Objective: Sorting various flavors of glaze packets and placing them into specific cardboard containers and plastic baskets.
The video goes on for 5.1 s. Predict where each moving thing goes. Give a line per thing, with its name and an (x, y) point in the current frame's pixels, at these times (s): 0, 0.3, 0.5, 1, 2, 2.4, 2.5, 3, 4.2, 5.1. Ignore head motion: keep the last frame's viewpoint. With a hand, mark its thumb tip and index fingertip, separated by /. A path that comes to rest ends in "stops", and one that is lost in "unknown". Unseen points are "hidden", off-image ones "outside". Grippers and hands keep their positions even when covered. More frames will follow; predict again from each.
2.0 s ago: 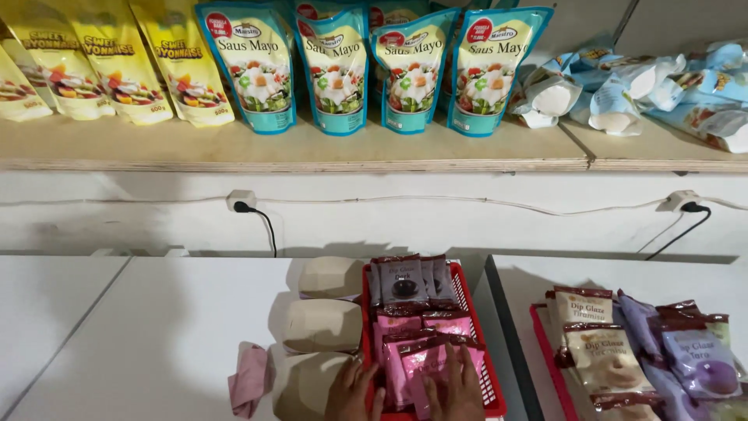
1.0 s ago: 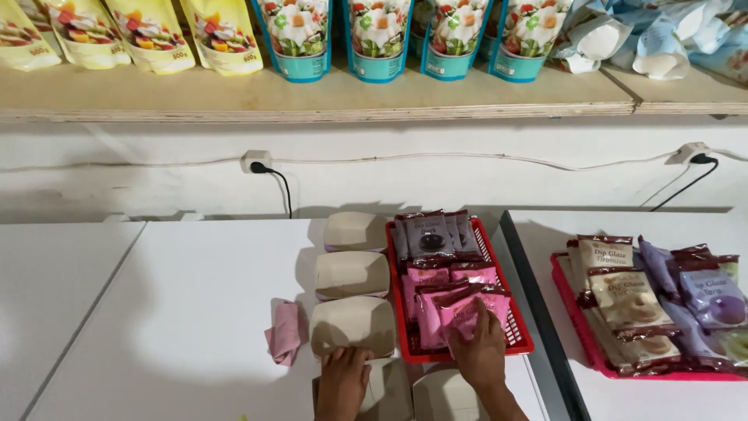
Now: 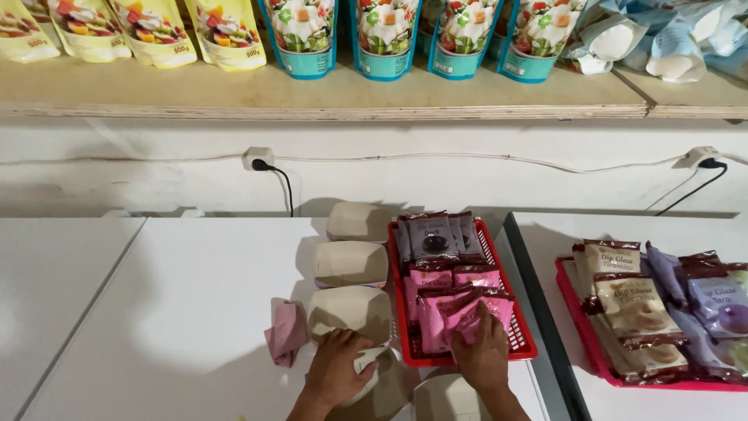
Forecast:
brown cardboard tray: (374, 391) (365, 394) (363, 392) (360, 390) (346, 418) stops
pink strawberry glaze packet: (471, 318) (469, 329) (468, 335) (467, 327) (346, 384) (347, 378) (349, 379) (358, 372) (348, 366) (347, 367)
left hand: (371, 364)/(369, 343) (341, 354)/(334, 346) (331, 367)/(318, 349) (328, 361)/(330, 352) (326, 384)/(328, 397) (302, 361)/(331, 351) (317, 369)/(326, 340) (346, 369)/(353, 357) (337, 382)/(330, 366) (330, 360)/(337, 352)
right hand: (448, 337)/(485, 301) (462, 330)/(480, 322) (466, 331)/(479, 326) (467, 328)/(483, 315) (365, 383)/(364, 355) (386, 364)/(379, 357) (386, 365)/(381, 356) (365, 385)/(367, 362) (363, 384)/(371, 363) (457, 309)/(480, 287)

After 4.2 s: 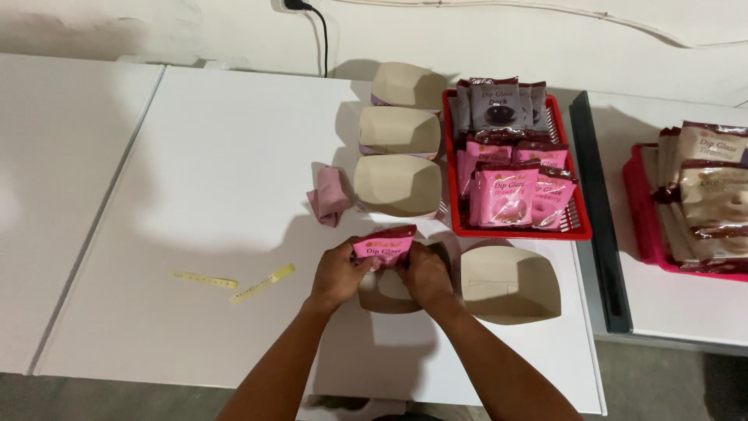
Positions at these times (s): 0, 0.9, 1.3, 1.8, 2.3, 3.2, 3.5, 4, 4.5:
pink strawberry glaze packet: (385, 248) (386, 247) (380, 247) (376, 245) (382, 231) (389, 233) (383, 243) (386, 237) (386, 232)
pink strawberry glaze packet: (507, 195) (506, 194) (500, 208) (420, 238) (387, 254) (388, 254) (383, 271) (380, 270) (379, 255)
left hand: (376, 259)/(369, 245) (370, 239)/(376, 234) (371, 244)/(375, 232) (369, 246)/(373, 234) (362, 240)/(368, 229) (384, 258)/(376, 234) (376, 258)/(374, 238) (372, 243)/(374, 237) (365, 248)/(359, 225)
right hand: (396, 266)/(406, 249) (500, 205)/(531, 184) (504, 210)/(514, 206) (432, 248)/(432, 234) (400, 261)/(400, 251) (397, 271)/(397, 253) (400, 253)/(408, 226) (398, 258)/(402, 234) (405, 257)/(402, 251)

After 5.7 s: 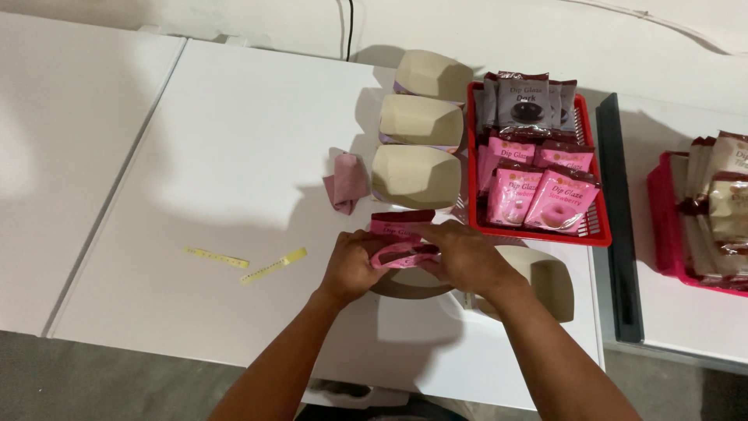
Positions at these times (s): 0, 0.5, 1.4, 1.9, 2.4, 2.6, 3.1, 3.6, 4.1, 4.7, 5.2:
brown cardboard tray: (414, 277) (414, 277) (414, 248) (416, 247) (426, 242) (427, 242) (423, 240) (406, 246) (413, 245) (416, 242) (416, 239)
pink strawberry glaze packet: (401, 225) (399, 222) (395, 206) (394, 205) (404, 201) (401, 201) (403, 197) (406, 196) (404, 199) (400, 217) (400, 219)
pink strawberry glaze packet: (403, 254) (395, 249) (395, 225) (394, 226) (397, 225) (396, 224) (398, 221) (400, 209) (401, 211) (396, 229) (399, 230)
pink strawberry glaze packet: (512, 195) (512, 195) (512, 195) (512, 195) (506, 197) (503, 198) (485, 203) (388, 234) (395, 243) (394, 249) (398, 248)
left hand: (400, 266)/(399, 246) (388, 265)/(374, 235) (388, 240)/(371, 200) (390, 246)/(371, 203) (389, 243)/(368, 205) (387, 243)/(367, 202) (388, 242)/(372, 204) (372, 211)/(375, 196) (392, 259)/(373, 201) (395, 266)/(385, 208) (391, 277)/(387, 213)
right hand: (420, 263)/(409, 234) (416, 251)/(418, 242) (411, 222)/(412, 210) (406, 219)/(407, 203) (515, 199)/(517, 158) (516, 198)/(518, 174) (505, 211)/(507, 187) (403, 243)/(405, 226) (418, 218)/(424, 190) (412, 241)/(412, 213) (428, 191)/(402, 209)

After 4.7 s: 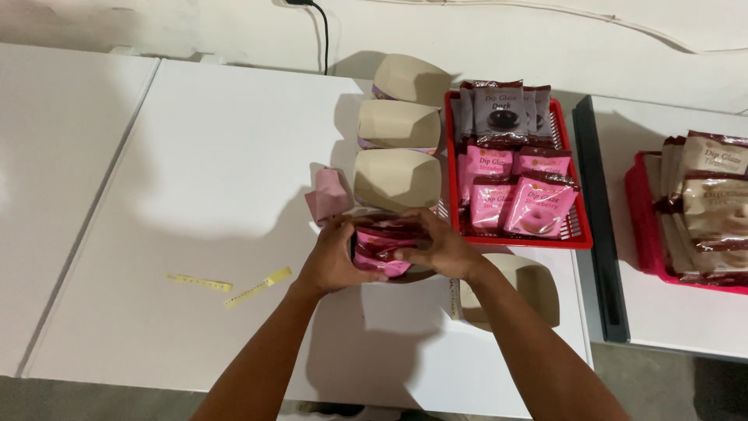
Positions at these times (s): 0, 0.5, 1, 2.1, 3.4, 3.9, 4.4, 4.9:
pink strawberry glaze packet: (490, 205) (490, 205) (490, 205) (486, 211) (383, 219) (384, 218) (390, 218) (390, 217)
left hand: (384, 277)/(373, 218) (381, 288)/(375, 223) (383, 286)/(380, 228) (385, 284)/(385, 232) (384, 288)/(372, 214) (387, 269)/(367, 215) (388, 240)/(374, 212) (365, 215)/(368, 207)
right hand: (401, 251)/(400, 223) (416, 200)/(391, 218) (412, 198)/(391, 218) (504, 202)/(508, 192) (410, 225)/(399, 203) (427, 213)/(408, 212) (425, 215)/(411, 204) (421, 217)/(416, 213)

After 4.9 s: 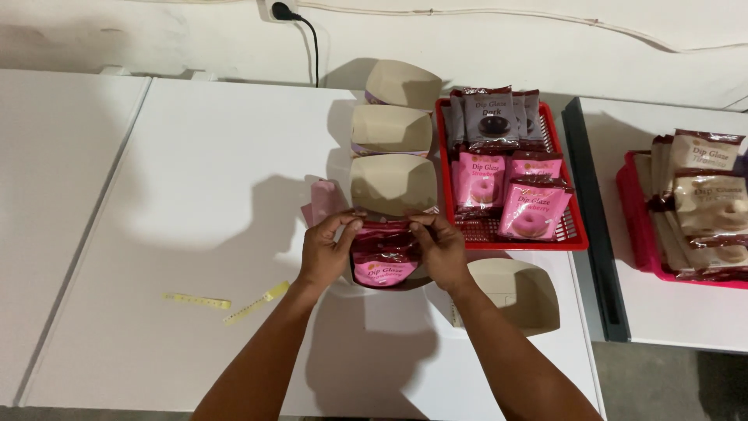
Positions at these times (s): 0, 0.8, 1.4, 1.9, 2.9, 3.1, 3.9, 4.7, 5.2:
brown cardboard tray: (393, 263) (398, 264) (411, 260) (427, 269) stops
pink strawberry glaze packet: (383, 271) (386, 273) (383, 267) (368, 271) (380, 273) stops
pink strawberry glaze packet: (534, 210) (534, 210) (534, 210) (519, 215) (480, 235) (469, 230) (469, 215) (439, 223) (431, 235)
pink strawberry glaze packet: hidden hidden hidden (526, 205) (478, 244) (449, 257) (469, 237) (490, 257) (468, 249)
left hand: (359, 224)/(362, 216) (387, 264)/(369, 227) (388, 280)/(343, 220) (427, 296)/(423, 283) (468, 256)/(474, 210) (457, 243)/(460, 209) (472, 227)/(461, 228) (428, 244)/(427, 223) (418, 253)/(412, 249)
right hand: (415, 225)/(410, 221) (401, 262)/(419, 213) (475, 221)/(493, 197) (500, 229)/(559, 209) (471, 249)/(471, 214) (455, 247)/(455, 214) (472, 222)/(453, 214) (503, 219)/(469, 229) (474, 219)/(449, 225)

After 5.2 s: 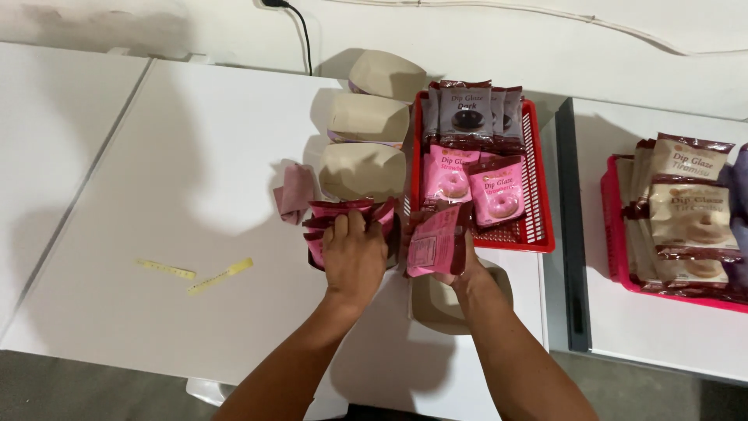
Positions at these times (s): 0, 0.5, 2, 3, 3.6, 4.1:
pink strawberry glaze packet: (324, 219) (324, 219) (324, 219) (324, 219) (324, 219) (351, 222)
pink strawberry glaze packet: (319, 229) (319, 229) (319, 229) (319, 229) (319, 229) (350, 235)
pink strawberry glaze packet: (318, 250) (318, 250) (318, 250) (318, 250) (318, 250) (344, 256)
pink strawberry glaze packet: (335, 208) (335, 208) (335, 208) (335, 208) (335, 208) (352, 209)
pink strawberry glaze packet: (437, 240) (433, 240) (406, 207) (394, 215) (396, 231) (390, 227)
left hand: (379, 237)/(372, 233) (387, 204)/(386, 202) (406, 180)/(398, 199) (398, 210)/(390, 224) (396, 202)/(395, 198) (339, 197)/(332, 192)
right hand: (445, 210)/(420, 214) (442, 208)/(423, 215) (427, 205)/(415, 199) (415, 219)/(399, 218) (404, 209)/(396, 209) (391, 217)/(397, 224)

